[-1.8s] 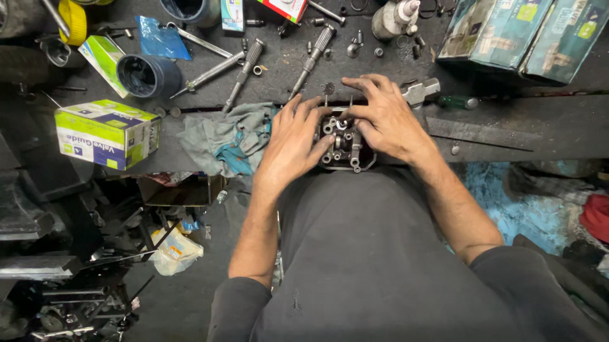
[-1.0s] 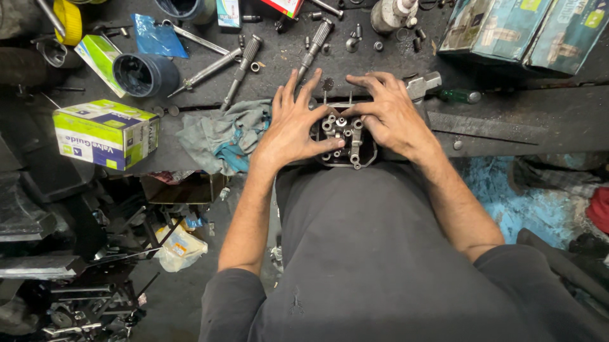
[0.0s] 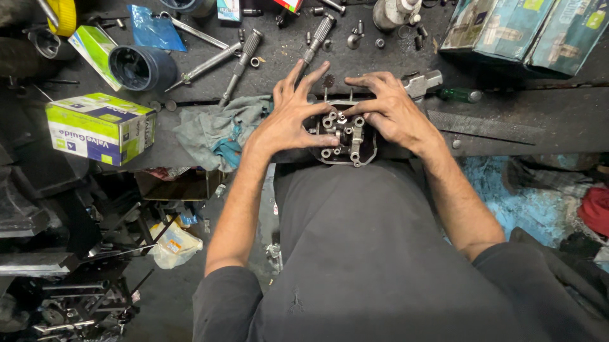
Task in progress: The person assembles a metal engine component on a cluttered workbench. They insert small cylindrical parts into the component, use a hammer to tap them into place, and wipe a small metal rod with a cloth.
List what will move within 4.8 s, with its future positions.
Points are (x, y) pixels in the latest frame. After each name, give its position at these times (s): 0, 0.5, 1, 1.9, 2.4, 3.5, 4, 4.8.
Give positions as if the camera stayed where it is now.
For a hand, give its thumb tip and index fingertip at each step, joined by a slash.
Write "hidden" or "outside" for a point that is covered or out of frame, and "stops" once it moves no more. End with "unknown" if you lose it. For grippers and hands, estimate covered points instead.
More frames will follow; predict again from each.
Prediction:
metal engine cylinder head: (346, 133) (346, 133) (344, 134) (344, 123) (339, 116) (342, 114) stops
left hand: (335, 147)/(329, 117) (334, 144)/(326, 117) (333, 142)/(332, 118) (333, 132)/(331, 110) (323, 125)/(327, 106) (326, 122)/(327, 102) stops
right hand: (369, 122)/(345, 112) (370, 121)/(345, 112) (370, 120)/(347, 116) (349, 110)/(339, 89) (345, 107)/(341, 85) (339, 110)/(338, 84) (340, 102)/(329, 79) (341, 105)/(343, 87)

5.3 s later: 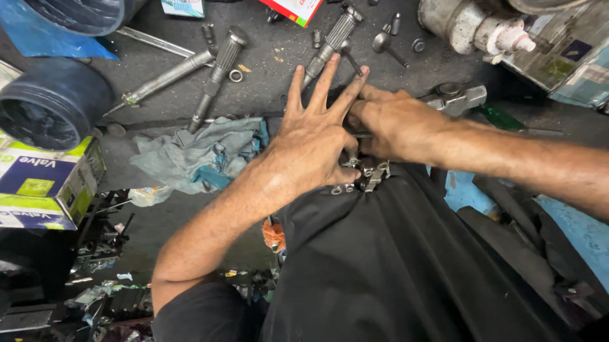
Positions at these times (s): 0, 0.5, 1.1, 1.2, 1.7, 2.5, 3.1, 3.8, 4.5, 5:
green-handled screwdriver: (499, 118) (499, 118) (499, 118) (499, 118) (499, 118) (499, 118) (499, 118) (496, 177) (491, 262) (474, 252)
left hand: (350, 182)/(347, 156) (353, 182)/(351, 155) (350, 180)/(350, 158) (352, 177)/(353, 154) (351, 188)/(352, 159) (361, 192)/(354, 159) (365, 206)/(380, 153) (357, 200)/(367, 152) (354, 196)/(363, 157) (350, 190)/(362, 159)
right hand: (365, 153)/(357, 118) (369, 150)/(360, 123) (368, 147)/(359, 126) (367, 151)/(362, 131) (362, 151)/(356, 129) (386, 153)/(373, 134) (515, 145)/(548, 122) outside (503, 297)/(487, 243) (475, 289)/(464, 238)

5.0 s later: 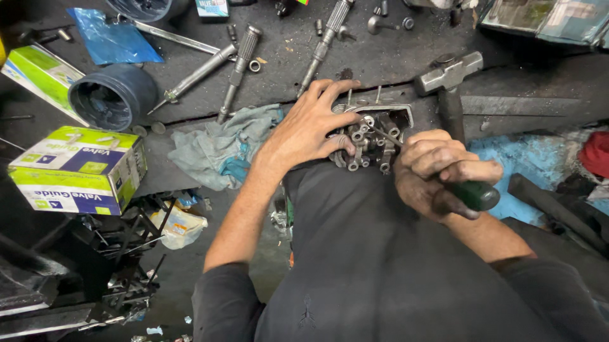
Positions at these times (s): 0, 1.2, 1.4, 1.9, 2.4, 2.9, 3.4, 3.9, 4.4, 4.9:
metal engine cylinder head: (374, 138) (371, 143) (371, 143) (371, 143) (371, 143) (371, 143) (378, 150) (397, 179) stops
steel hammer: (451, 106) (451, 106) (451, 106) (451, 106) (451, 106) (451, 106) (451, 106) (451, 106) (457, 115) (497, 145)
green-handled screwdriver: (466, 188) (477, 83) (479, 68) (495, 55) stops
knurled steel punch: (239, 73) (239, 73) (239, 73) (239, 73) (242, 56) (241, 63) (322, 104) (371, 118) (380, 115) (376, 103)
left hand: (350, 153)/(358, 121) (302, 131)/(295, 130) (288, 111)/(284, 111) (228, 102)/(224, 85) (257, 81)/(244, 62) (266, 84)/(244, 57) (314, 107)/(336, 73) (380, 154)/(402, 125) (431, 133)/(394, 145) (419, 128)/(381, 135)
right hand: (467, 216)/(455, 175) (490, 106)/(492, 71) (499, 88)/(493, 51) (495, 90)/(513, 61) (479, 119)/(486, 103) (462, 131)/(465, 116) (385, 101)/(372, 105) (416, 114)/(421, 98) (437, 124)/(472, 101) (480, 131)/(470, 119)

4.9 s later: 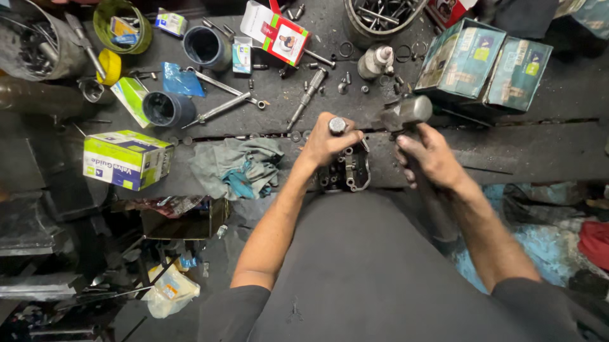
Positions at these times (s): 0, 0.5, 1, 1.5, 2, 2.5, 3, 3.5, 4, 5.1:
steel hammer: (417, 152) (487, 76) (442, 101) (384, 132) (473, 103) (409, 138) (414, 158) (406, 137) (399, 133) (399, 133)
knurled steel punch: (337, 127) (337, 127) (339, 128) (341, 130) (343, 131) (345, 135) (268, 124) (263, 104) (235, 77) (239, 82)
engine valve: (343, 86) (343, 86) (343, 86) (343, 86) (343, 86) (343, 86) (343, 86) (343, 86) (344, 89) (352, 135)
left hand: (359, 135)/(334, 141) (360, 135)/(334, 141) (360, 134)/(337, 143) (360, 139)/(349, 144) (362, 141)/(336, 146) (360, 148)/(347, 148) (281, 107)/(270, 130) (263, 117)/(267, 95) (265, 104)/(273, 79) (270, 136)/(276, 127)
right hand: (401, 139)/(398, 135) (411, 125)/(402, 102) (432, 112)/(417, 91) (373, 141)/(376, 134) (533, 142)/(495, 101) (385, 124)/(388, 131) (394, 154)/(399, 151) (398, 144)/(412, 128) (344, 93)/(346, 85) (346, 139)/(354, 132)

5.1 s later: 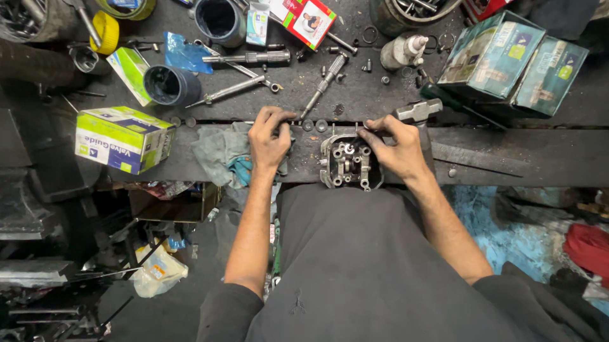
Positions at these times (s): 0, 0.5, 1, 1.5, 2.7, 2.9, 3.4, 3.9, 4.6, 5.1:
metal engine cylinder head: (351, 161) (351, 161) (351, 161) (354, 158) (377, 150) (374, 148) (364, 146) (361, 140) stops
engine valve: (365, 128) (361, 140) (352, 147) (419, 128) (405, 146) (389, 157) (374, 159) (368, 164) (365, 162) (364, 161)
left hand: (282, 123)/(290, 114) (284, 123)/(292, 115) (285, 122)/(294, 114) (340, 126)/(334, 120) (361, 188)/(358, 159) (376, 186)/(351, 139) (348, 175)/(340, 130) (350, 169)/(334, 154) stops
right hand: (363, 133)/(373, 126) (359, 148)/(362, 141) (357, 157)/(357, 142) (399, 131)/(409, 121) (406, 136)/(422, 140) (401, 144)/(415, 147) (381, 149)/(394, 149) (368, 165)/(376, 164) (369, 178)/(366, 159) (368, 179)/(363, 160)

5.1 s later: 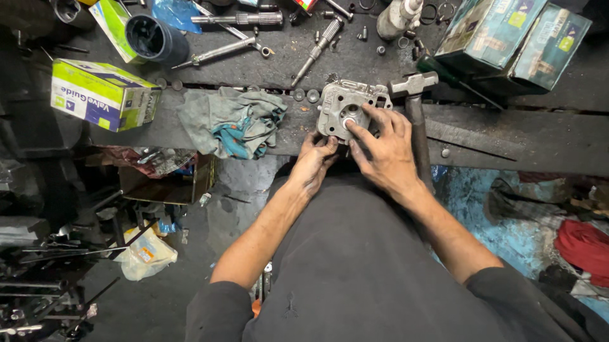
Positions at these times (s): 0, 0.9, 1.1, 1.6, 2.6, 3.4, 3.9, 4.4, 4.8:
right hand: (353, 146)/(349, 124) (348, 133)/(348, 122) (350, 132)/(352, 115) (344, 127)/(346, 107) (354, 116)/(366, 113) (349, 140)/(345, 125) stops

